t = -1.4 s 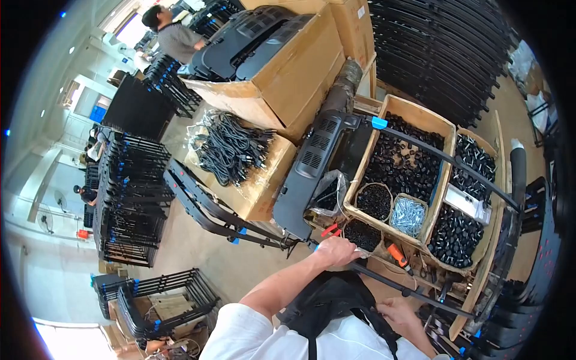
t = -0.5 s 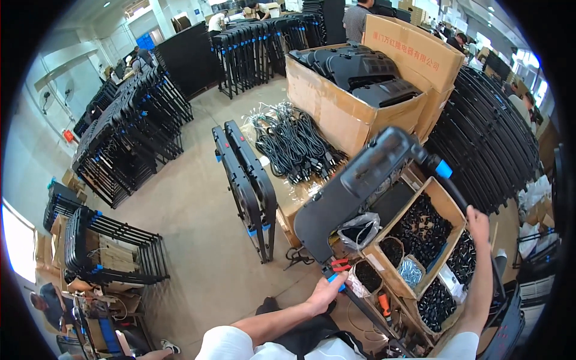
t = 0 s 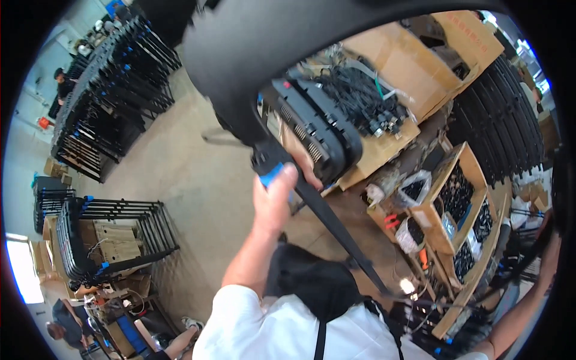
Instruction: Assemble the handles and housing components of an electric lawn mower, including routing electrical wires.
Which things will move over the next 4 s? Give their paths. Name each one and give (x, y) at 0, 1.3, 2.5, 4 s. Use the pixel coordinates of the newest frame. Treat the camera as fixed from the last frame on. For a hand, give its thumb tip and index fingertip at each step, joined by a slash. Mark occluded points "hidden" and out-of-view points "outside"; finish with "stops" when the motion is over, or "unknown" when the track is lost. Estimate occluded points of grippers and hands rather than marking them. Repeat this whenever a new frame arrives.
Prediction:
black handle frame with plastic housing: (261, 45) (248, 133) stops
black U-shaped handle frame with blue clips: hidden hidden outside (501, 217)
left hand: (294, 170)/(302, 158) (250, 179)/(249, 180) outside (384, 171)/(377, 166)

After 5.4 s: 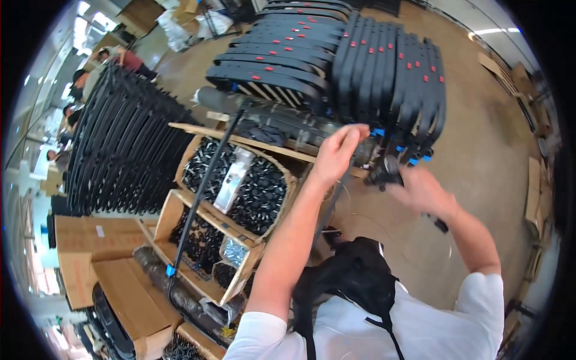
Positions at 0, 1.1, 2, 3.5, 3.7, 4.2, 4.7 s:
pneumatic drill: (389, 174) (380, 151) (269, 97) (232, 89) (221, 86) (171, 197) (172, 196)
left hand: (359, 132)/(368, 131) (381, 133)/(383, 135) (275, 77)/(280, 80) (227, 75)/(234, 77) (216, 74)/(224, 76) (163, 182)/(170, 182) (165, 184)/(172, 183)
right hand: (394, 189)/(404, 184) (376, 163)/(387, 161) (284, 109)/(297, 111) (243, 98)/(248, 98) (232, 97)/(239, 93) (183, 198)/(193, 194) (185, 199)/(195, 193)

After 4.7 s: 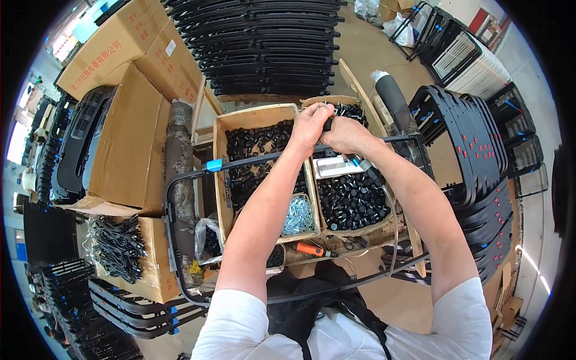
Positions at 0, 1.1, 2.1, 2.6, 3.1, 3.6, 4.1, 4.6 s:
pneumatic drill: (328, 126) (375, 282) (354, 302) (354, 299) (362, 299) (296, 264) (226, 215) (227, 213)
left hand: (330, 107)/(333, 114) (386, 274)/(383, 272) (362, 298)/(362, 295) (362, 295)/(362, 292) (373, 301)/(372, 296) (287, 244)/(290, 244) (224, 201)/(224, 211) (225, 197)/(221, 204)
right hand: (327, 140)/(335, 144) (367, 294)/(381, 290) (356, 314)/(364, 305) (354, 313)/(360, 304) (357, 313)/(364, 299) (304, 284)/(307, 257) (237, 234)/(231, 211) (234, 230)/(235, 207)

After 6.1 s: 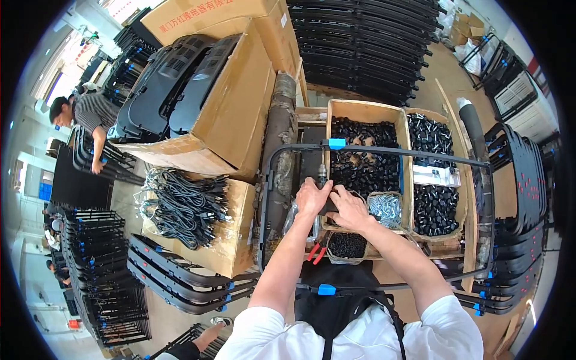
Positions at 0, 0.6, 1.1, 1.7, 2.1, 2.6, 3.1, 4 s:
pneumatic drill: (326, 193) (337, 196) (338, 194) (340, 192) (338, 194) (338, 198) (326, 273) (315, 312)
left hand: (330, 182)/(312, 186) (342, 184)/(324, 188) (343, 182)/(325, 184) (343, 178)/(325, 179) (344, 179)/(325, 181) (344, 186)/(325, 187) (329, 270)/(325, 270) (317, 305)/(314, 307)
right hand: (330, 216)/(334, 198) (345, 216)/(350, 197) (344, 214)/(350, 192) (345, 209)/(348, 185) (344, 212)/(345, 192) (344, 218)/(346, 200) (341, 301)/(337, 279) (321, 330)/(325, 313)

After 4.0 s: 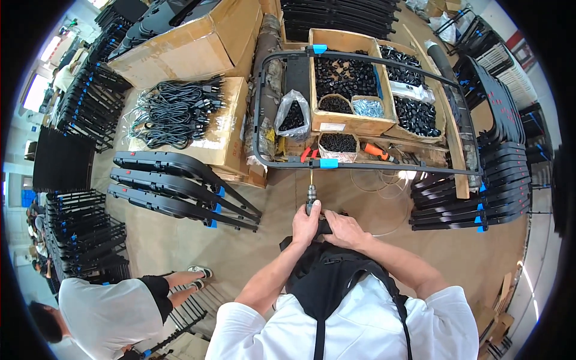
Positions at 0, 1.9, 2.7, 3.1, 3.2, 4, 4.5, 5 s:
pneumatic drill: (316, 214) (313, 210) (325, 210) (327, 207) (326, 207) (326, 210) (380, 212) (422, 168)
left hand: (317, 202)/(314, 212) (316, 198)/(311, 207) (329, 198)/(323, 206) (331, 195)/(322, 202) (330, 195)/(322, 201) (329, 201)/(324, 207) (379, 196)/(374, 194) (422, 138)/(423, 132)
right hand: (326, 237)/(326, 214) (321, 234)/(323, 215) (336, 234)/(341, 207) (336, 230)/(342, 199) (335, 229)/(340, 201) (337, 233)/(336, 218) (384, 228)/(392, 210) (426, 174)/(430, 163)

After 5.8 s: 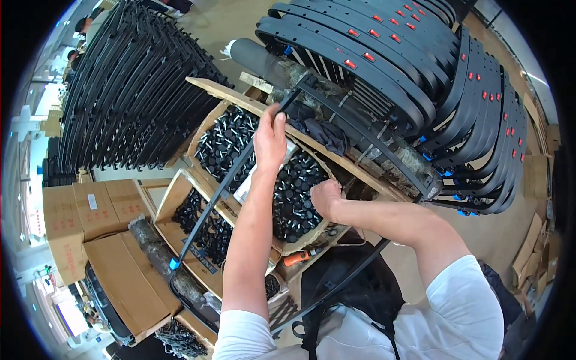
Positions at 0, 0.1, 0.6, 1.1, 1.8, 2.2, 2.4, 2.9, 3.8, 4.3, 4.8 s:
black knob bolt: (281, 112) (279, 98) (288, 87) (288, 88) (293, 88) (290, 88) (292, 86) (292, 87) (293, 86) (292, 87) (298, 87)
black knob bolt: hidden hidden (318, 192) (391, 214) (425, 203) (424, 200) (428, 196) (431, 193) (430, 200) (429, 200) hidden
left hand: (281, 114)/(280, 109) (281, 97)/(277, 92) (289, 88)/(286, 82) (289, 88)/(286, 78) (289, 91)/(293, 79) (294, 87)/(294, 78) (290, 86)/(291, 77) (292, 88)/(293, 79) (294, 87)/(297, 78) (294, 87)/(294, 77) (309, 90)/(289, 72)
right hand: (327, 202)/(327, 197) (327, 201)/(325, 194) (322, 197)/(317, 193) (389, 224)/(385, 208) (429, 212)/(427, 200) (423, 203)/(427, 195) (423, 200)/(430, 194) (421, 197)/(434, 192) (438, 209)/(440, 205) (434, 217)/(440, 214) (420, 201)/(433, 204)

